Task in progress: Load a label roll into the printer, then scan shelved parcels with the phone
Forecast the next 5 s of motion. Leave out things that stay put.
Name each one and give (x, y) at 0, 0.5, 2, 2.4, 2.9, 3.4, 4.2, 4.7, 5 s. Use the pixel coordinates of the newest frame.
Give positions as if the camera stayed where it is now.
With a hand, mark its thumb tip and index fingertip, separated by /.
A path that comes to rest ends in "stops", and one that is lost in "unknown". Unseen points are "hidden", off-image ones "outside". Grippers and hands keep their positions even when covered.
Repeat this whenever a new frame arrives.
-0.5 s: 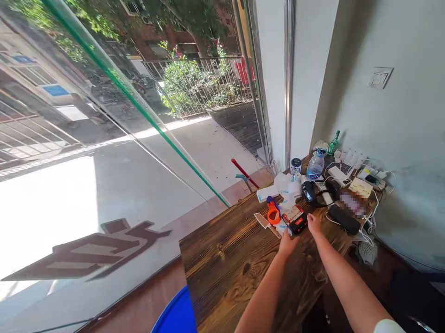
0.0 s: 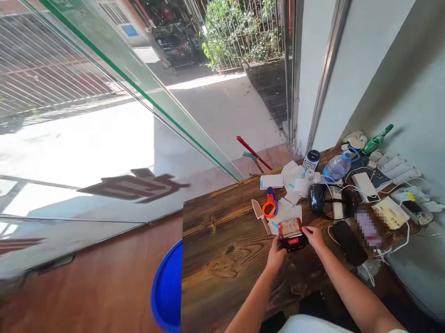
thin white spent roll core: hidden (294, 230) (294, 232) (294, 233) (292, 236) (303, 246) hidden hidden hidden
left hand: (285, 254)/(283, 235) (286, 245)/(286, 231) (289, 234)/(292, 232) (291, 235)/(293, 236) (287, 237)/(294, 232) (301, 249)/(303, 254) unknown
right hand: (301, 226)/(301, 228) (302, 228)/(303, 228) (299, 234)/(298, 226) (299, 233)/(299, 227) (298, 235)/(298, 226) (304, 245)/(303, 245) (365, 198)/(362, 201) (380, 149)/(381, 148) (364, 153)/(366, 151)

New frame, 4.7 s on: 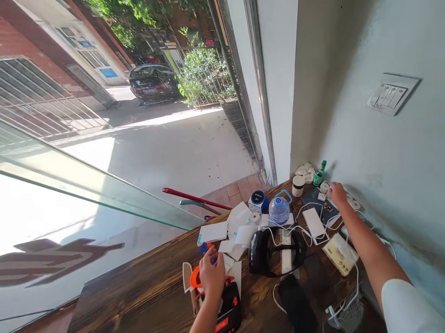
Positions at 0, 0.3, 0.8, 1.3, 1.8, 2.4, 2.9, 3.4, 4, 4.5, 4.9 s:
white label roll: hidden hidden hidden hidden hidden (321, 187) (321, 186) (325, 186) (324, 199) (309, 250) outside
left hand: (219, 251)/(215, 248) (261, 266)/(264, 256) (268, 281)/(277, 268) (260, 291)/(269, 280) (264, 289)/(272, 279) (262, 296)/(273, 284) (299, 248)/(308, 240) (320, 189)/(322, 184) (329, 199)/(324, 194) (316, 249)/(304, 231) outside
right hand: (326, 186)/(327, 184) (316, 188)/(317, 185) (320, 188)/(321, 187) (320, 187)/(323, 187) (321, 189)/(322, 186) (324, 189)/(325, 186) (322, 189)/(326, 186) (321, 189)/(321, 184) (321, 184)/(322, 183) (302, 280)/(300, 227) outside/(256, 300)

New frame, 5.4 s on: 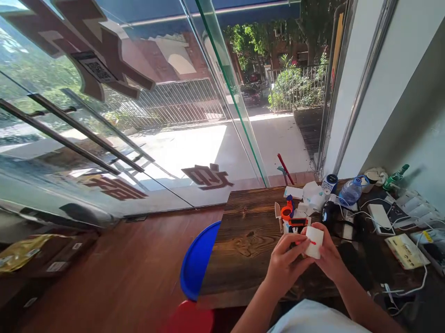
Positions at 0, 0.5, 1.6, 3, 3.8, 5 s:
white label roll: (314, 242) (276, 268) (264, 254) (268, 243) (278, 229) (336, 239)
left hand: (312, 259)/(314, 243) (265, 273)/(270, 269) (255, 260)/(259, 255) (257, 246)/(262, 246) (260, 233)/(266, 235) (289, 209)/(289, 213)
right hand: (319, 246)/(312, 227) (282, 266)/(286, 251) (268, 253)/(271, 244) (269, 246)/(275, 237) (276, 227)/(283, 221) (343, 231)/(342, 236)

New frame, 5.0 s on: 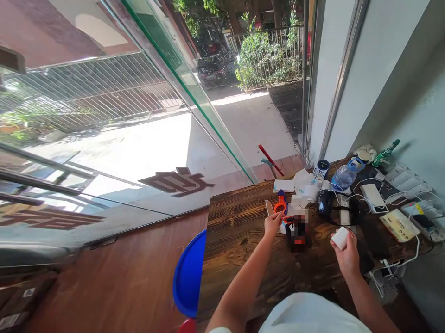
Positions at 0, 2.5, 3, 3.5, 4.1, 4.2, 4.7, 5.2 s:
white label roll: (340, 239) (306, 253) (309, 254) (308, 240) (314, 235) (312, 235) (306, 229) (297, 228)
crumpled white label scrap: hidden (287, 234) (287, 234) (286, 228) (284, 222) (283, 221) hidden hidden
right hand: (348, 231)/(345, 232) (306, 242)/(306, 243) (307, 244)/(309, 243) (307, 243)/(311, 230) (311, 230)/(311, 229) (311, 228)/(310, 228) (301, 228)/(302, 223) (294, 229)/(293, 225)

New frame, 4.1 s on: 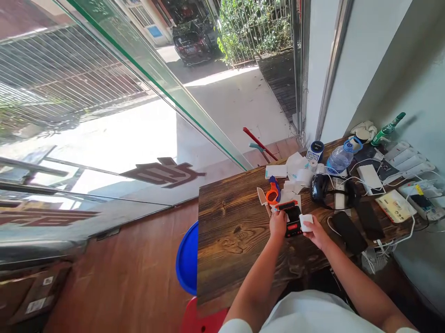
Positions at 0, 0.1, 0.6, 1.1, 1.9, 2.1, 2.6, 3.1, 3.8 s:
white label roll: (306, 223) (305, 223) (299, 216) (289, 216) (289, 215) (291, 215) (291, 214) (290, 215) hidden
left hand: (284, 216)/(285, 214) (285, 218)/(285, 214) (284, 220)/(286, 216) (284, 220)/(285, 213) (280, 216)/(283, 215) (286, 218)/(290, 213) (287, 219)/(291, 212) (284, 219)/(284, 206) (276, 239)/(283, 225)
right hand: (303, 218)/(303, 217) (303, 216)/(302, 216) (293, 216)/(295, 210) (286, 217)/(285, 213) (291, 220)/(291, 220) (292, 221)/(293, 222) (292, 221)/(293, 222) (293, 221)/(293, 221) (304, 224)/(305, 220)

